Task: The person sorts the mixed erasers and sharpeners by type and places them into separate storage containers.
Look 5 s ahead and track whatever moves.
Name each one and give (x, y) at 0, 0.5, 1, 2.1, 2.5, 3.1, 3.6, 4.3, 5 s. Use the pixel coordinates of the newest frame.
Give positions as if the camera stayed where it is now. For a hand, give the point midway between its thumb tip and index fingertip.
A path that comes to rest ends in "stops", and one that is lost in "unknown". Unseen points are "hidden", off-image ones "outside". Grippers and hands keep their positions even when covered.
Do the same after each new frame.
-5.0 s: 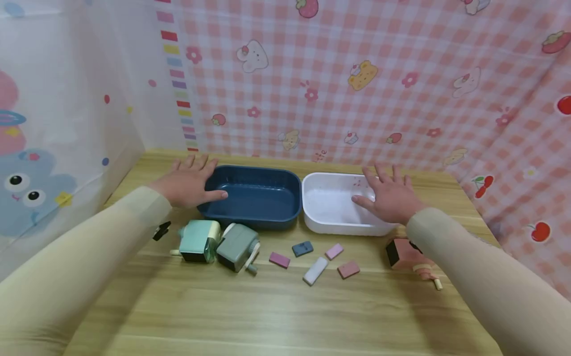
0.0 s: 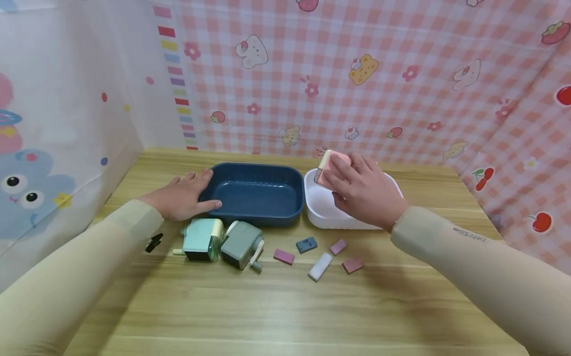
pink crank pencil sharpener: (334, 170) (301, 173) (273, 177) (240, 189) (234, 189) (228, 191) stops
right hand: (326, 184) (295, 183) (268, 189) (238, 199) (233, 199) (228, 200) (237, 196) (239, 194) (241, 202)

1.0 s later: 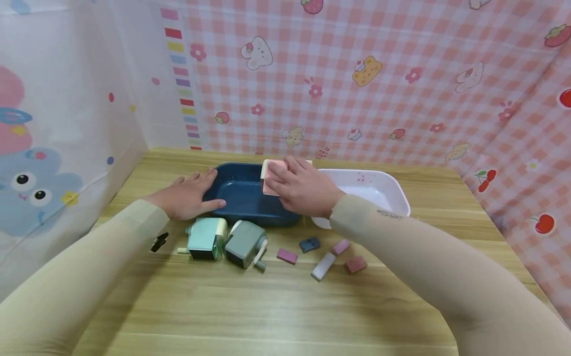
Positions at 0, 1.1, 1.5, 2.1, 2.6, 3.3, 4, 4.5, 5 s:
pink crank pencil sharpener: (277, 177) (244, 189) (238, 189) (232, 191) stops
right hand: (272, 189) (242, 199) (237, 199) (232, 200) (241, 195) (243, 194) (245, 201) (244, 218) (240, 235)

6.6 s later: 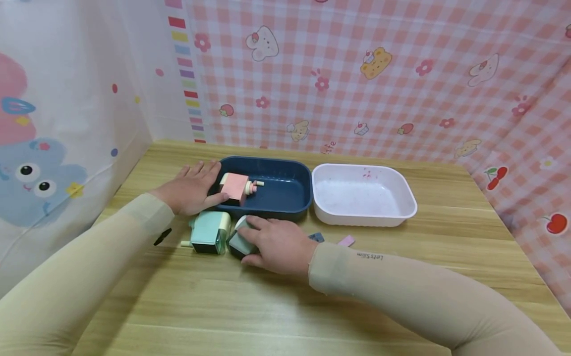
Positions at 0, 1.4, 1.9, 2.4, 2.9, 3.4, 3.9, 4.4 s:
gray-green crank pencil sharpener: (243, 238) (249, 244) (250, 245) (251, 241) (254, 220) (261, 196) (264, 182) (264, 181)
right hand: (240, 242) (247, 247) (245, 249) (249, 248) (252, 232) (258, 208) (260, 192) (260, 188)

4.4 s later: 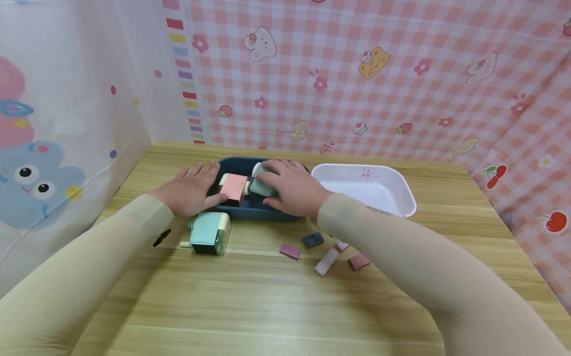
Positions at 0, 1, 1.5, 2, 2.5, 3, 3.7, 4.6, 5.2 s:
right hand: (259, 189) (256, 192) (255, 193) (255, 197) (260, 194) (258, 196) (272, 184) (370, 180) (387, 188)

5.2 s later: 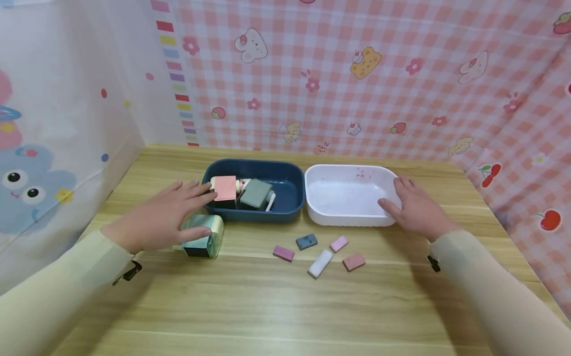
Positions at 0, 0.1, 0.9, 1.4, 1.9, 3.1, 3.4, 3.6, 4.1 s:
mint and cream crank pencil sharpener: (203, 236) (203, 236) (203, 236) (204, 239) (206, 242) (212, 242) (219, 241) (225, 232) (250, 200)
left hand: (216, 212) (216, 216) (213, 232) (212, 238) (217, 237) (225, 242) (231, 242) (236, 235) (257, 208)

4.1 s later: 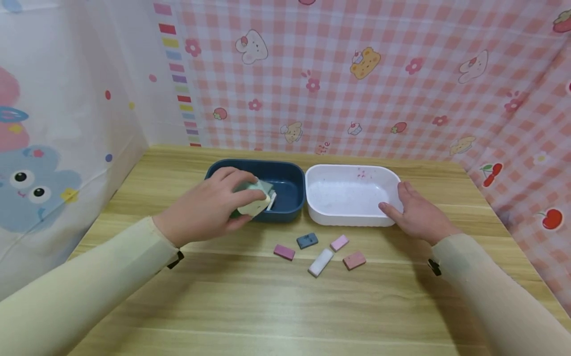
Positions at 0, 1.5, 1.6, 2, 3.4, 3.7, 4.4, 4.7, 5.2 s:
mint and cream crank pencil sharpener: (251, 199) (287, 185) (287, 185) (290, 189) (289, 189) (289, 189) stops
left hand: (258, 207) (293, 196) (293, 196) (295, 198) (290, 196) (288, 196) (291, 197) (289, 197) (287, 194)

